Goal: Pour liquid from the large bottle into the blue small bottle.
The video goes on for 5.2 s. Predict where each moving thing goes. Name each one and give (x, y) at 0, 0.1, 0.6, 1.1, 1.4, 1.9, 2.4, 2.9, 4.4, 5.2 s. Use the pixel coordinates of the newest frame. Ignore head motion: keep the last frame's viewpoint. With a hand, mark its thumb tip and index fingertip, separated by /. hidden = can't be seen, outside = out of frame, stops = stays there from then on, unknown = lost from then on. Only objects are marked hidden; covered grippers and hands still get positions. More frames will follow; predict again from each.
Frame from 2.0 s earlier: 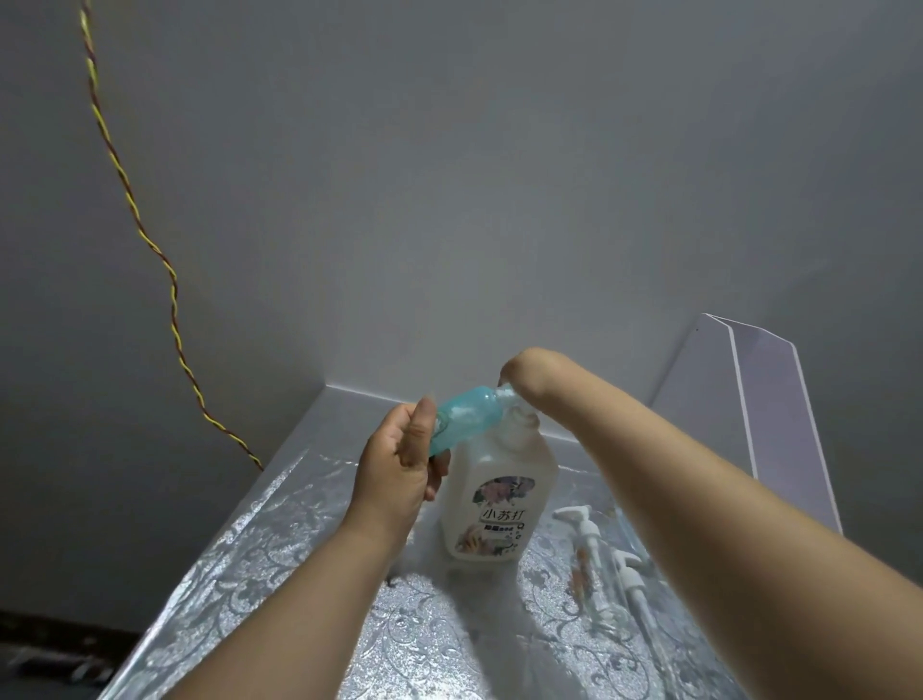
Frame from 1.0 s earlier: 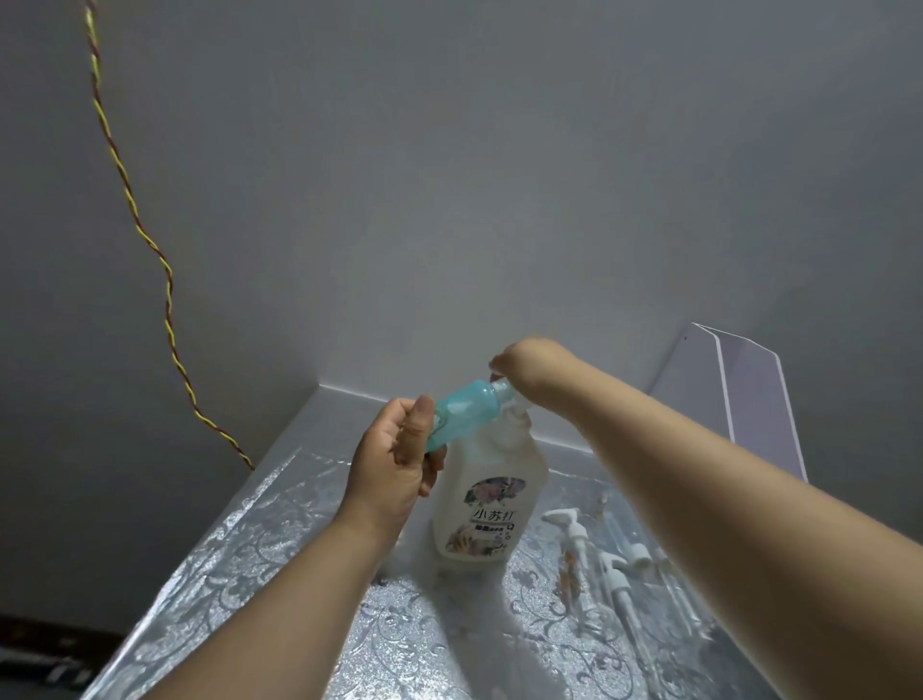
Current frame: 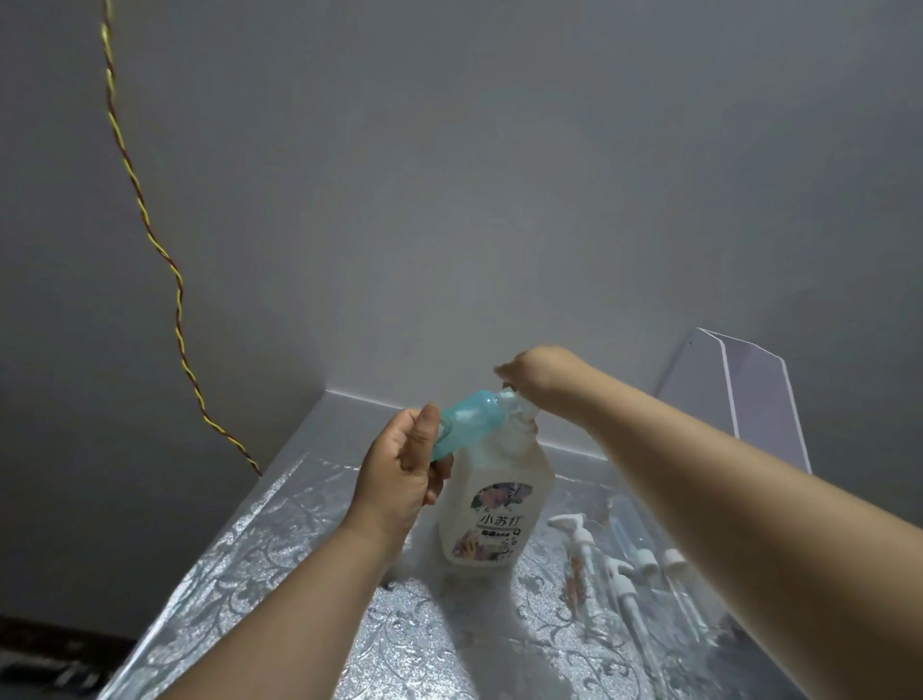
right hand: (514, 380)/(514, 384) (507, 359)/(509, 365) (513, 371)/(514, 381) (519, 401)/(518, 400) (520, 374)/(521, 387) (516, 367)/(508, 353) (514, 361)/(521, 367) (521, 377)/(517, 378) (514, 364)/(524, 388) (515, 391)/(513, 387)

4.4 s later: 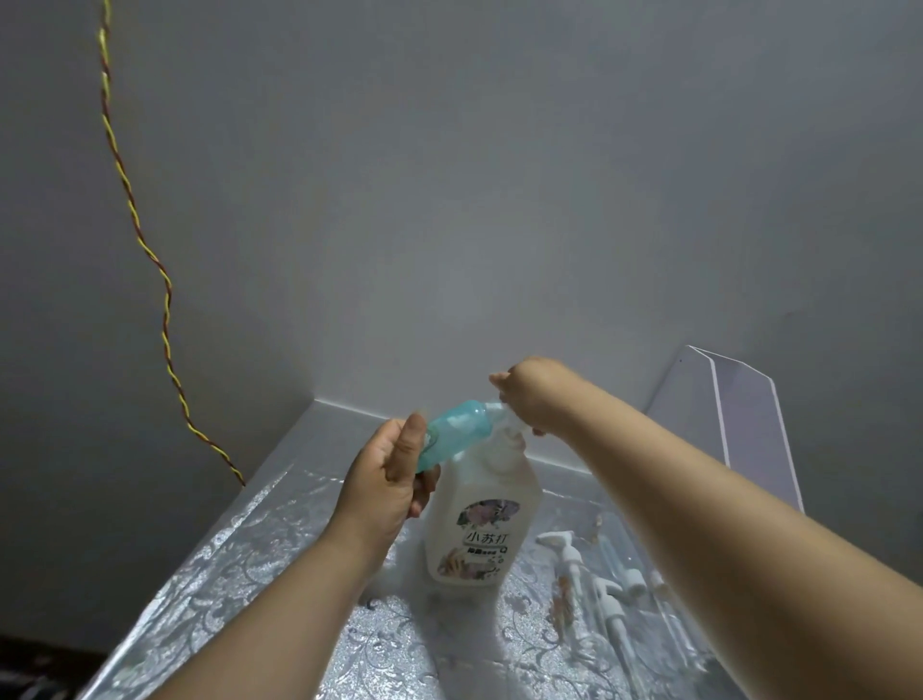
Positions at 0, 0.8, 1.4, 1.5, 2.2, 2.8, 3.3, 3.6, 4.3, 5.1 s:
right hand: (504, 378)/(513, 402) (505, 405)/(503, 401) (520, 411)/(512, 410) (515, 390)/(518, 397) (503, 384)/(512, 395) (515, 375)/(534, 400) (506, 424)/(498, 420) (502, 387)/(512, 411) (498, 387)/(501, 397) (502, 364)/(510, 405)

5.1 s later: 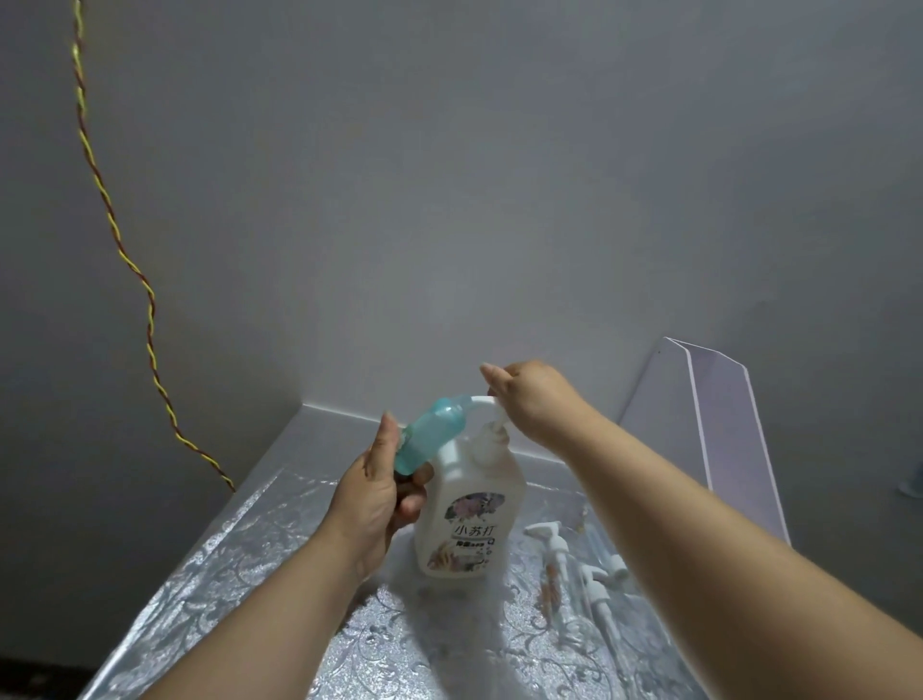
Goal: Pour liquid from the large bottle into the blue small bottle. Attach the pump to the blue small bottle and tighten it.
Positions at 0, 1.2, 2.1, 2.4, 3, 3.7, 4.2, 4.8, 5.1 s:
small blue bottle: (431, 433) (427, 417) (566, 579) (572, 587) (581, 596) (574, 586) (571, 585) (579, 592) (581, 593)
white pump for blue bottle: (595, 591) (595, 591) (604, 609) (625, 571) (639, 398) (582, 491) (592, 494) (602, 496) (607, 487)
left hand: (392, 412)/(432, 435) (391, 402)/(434, 444) (590, 641)/(570, 583) (589, 648)/(577, 586) (604, 665)/(588, 592) (596, 643)/(583, 575) (591, 638)/(578, 570) (598, 645)/(586, 583) (597, 646)/(588, 589)
right hand: (484, 362)/(494, 401) (545, 541)/(575, 557) (595, 593)/(620, 614) (618, 554)/(639, 574) (634, 404)/(648, 436) (586, 508)/(588, 488) (587, 524)/(588, 492) (579, 522)/(596, 503) (596, 517)/(588, 498)

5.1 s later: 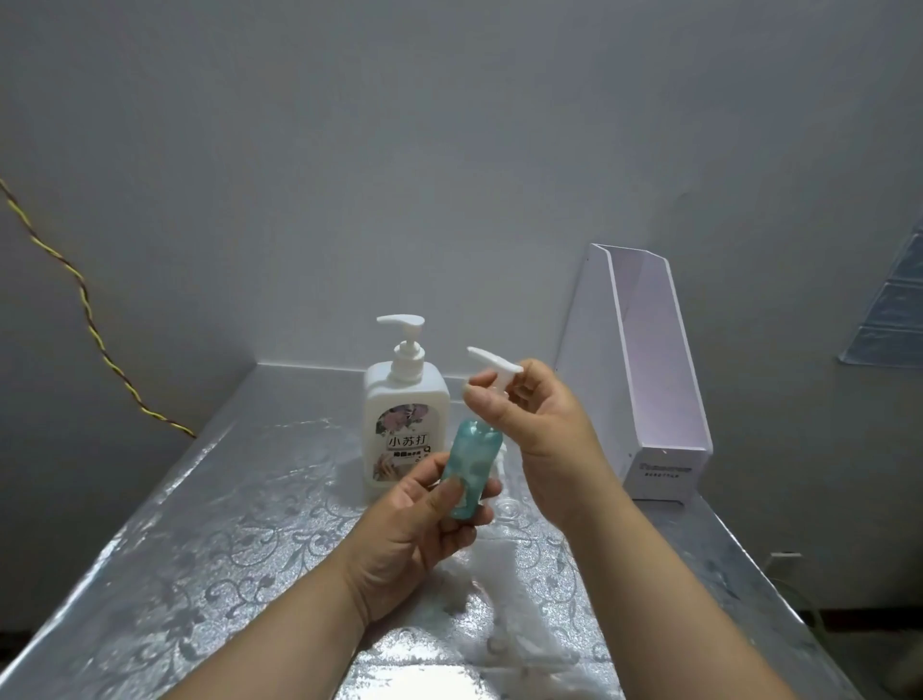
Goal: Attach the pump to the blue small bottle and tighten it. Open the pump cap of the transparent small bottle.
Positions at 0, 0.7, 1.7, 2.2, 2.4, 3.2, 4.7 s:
small blue bottle: (472, 465) (468, 462) (465, 461) (469, 465) (470, 466) (470, 431) (478, 439)
white pump for blue bottle: (496, 375) (496, 383) (490, 385) (495, 388) (496, 390) (475, 378) (483, 390)
left hand: (473, 498)/(488, 465) (472, 496)/(487, 459) (467, 492)/(485, 459) (464, 492)/(490, 472) (465, 498)/(488, 471) (422, 441)/(443, 440) (493, 512)/(478, 463)
right hand: (473, 398)/(479, 387) (469, 405)/(461, 393) (476, 401)/(460, 392) (476, 400)/(456, 393) (481, 407)/(469, 402) (458, 388)/(467, 389) (468, 447)/(498, 440)

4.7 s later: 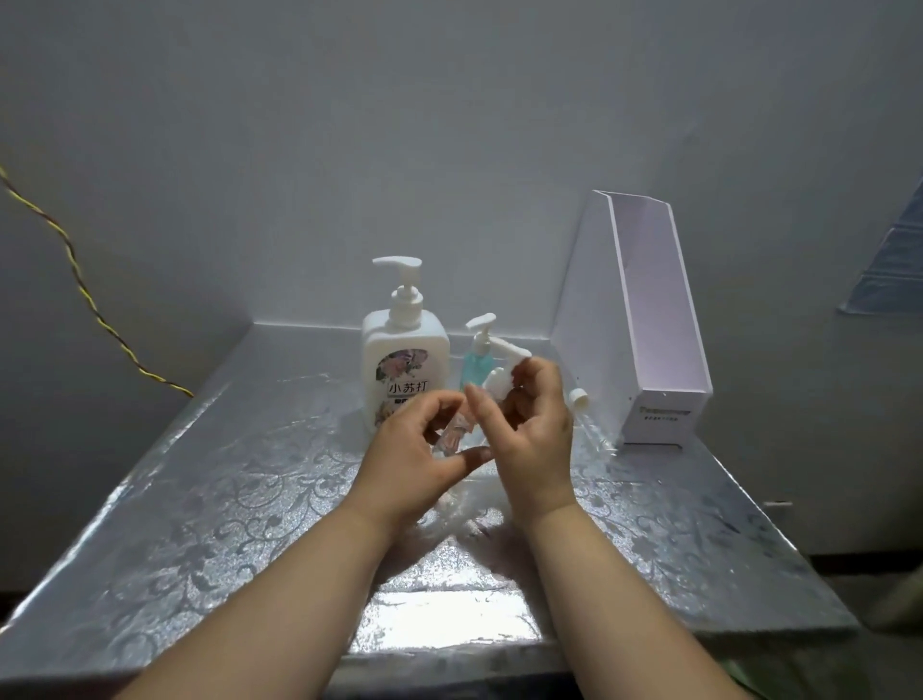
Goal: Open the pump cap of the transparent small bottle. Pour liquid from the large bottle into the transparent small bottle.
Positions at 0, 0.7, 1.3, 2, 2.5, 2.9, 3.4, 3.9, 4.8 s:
small transparent bottle with orange print: (460, 426) (464, 435) (461, 427) (457, 427) (445, 423) (448, 427) (449, 423) (424, 398) (336, 315)
white pump for transparent bottle: (502, 369) (522, 389) (503, 376) (508, 374) (491, 369) (513, 381) (546, 374) (521, 406) (513, 432)
left hand: (495, 452)/(480, 404) (493, 462)/(473, 419) (488, 443)/(481, 409) (487, 440)/(466, 401) (479, 437)/(453, 396) (481, 445)/(457, 401) (471, 444)/(450, 403) (454, 408)/(430, 378) (366, 327)/(343, 299)
right hand: (469, 386)/(499, 380) (480, 392)/(505, 401) (496, 386)/(501, 370) (490, 388)/(499, 378) (493, 392)/(497, 390) (480, 390)/(485, 389) (530, 381)/(524, 382) (503, 419)/(510, 430) (443, 268)/(442, 271)

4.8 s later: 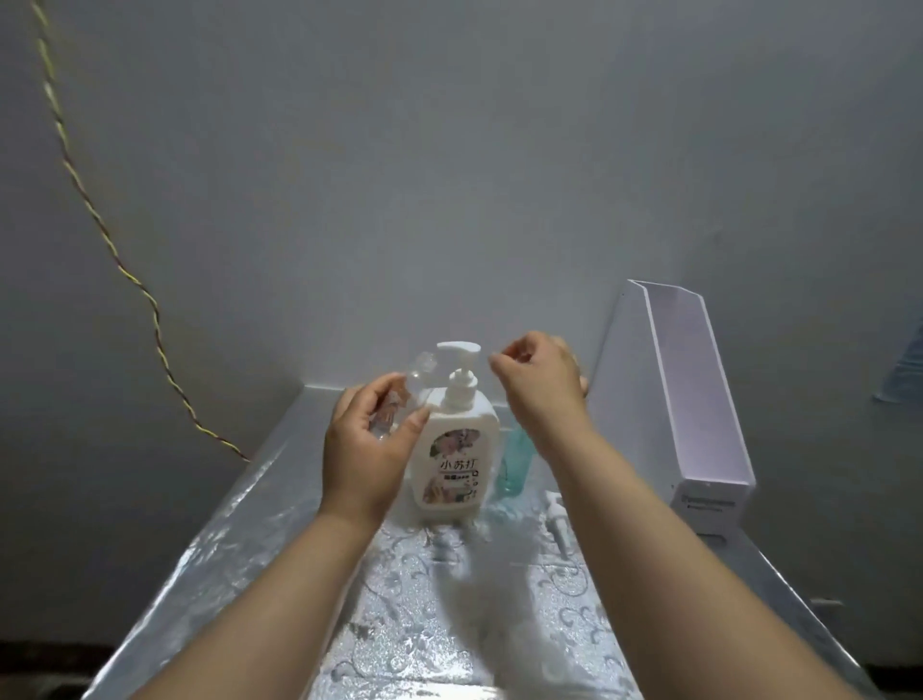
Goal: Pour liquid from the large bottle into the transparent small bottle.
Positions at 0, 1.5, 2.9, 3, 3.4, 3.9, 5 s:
small transparent bottle with orange print: (401, 394) (402, 377) stops
left hand: (427, 407)/(407, 379) (417, 404)/(395, 364) (414, 406)/(393, 365) (414, 407)/(393, 364) (408, 401)/(388, 367) stops
right hand: (499, 355)/(496, 357) (448, 335)/(449, 341) unknown

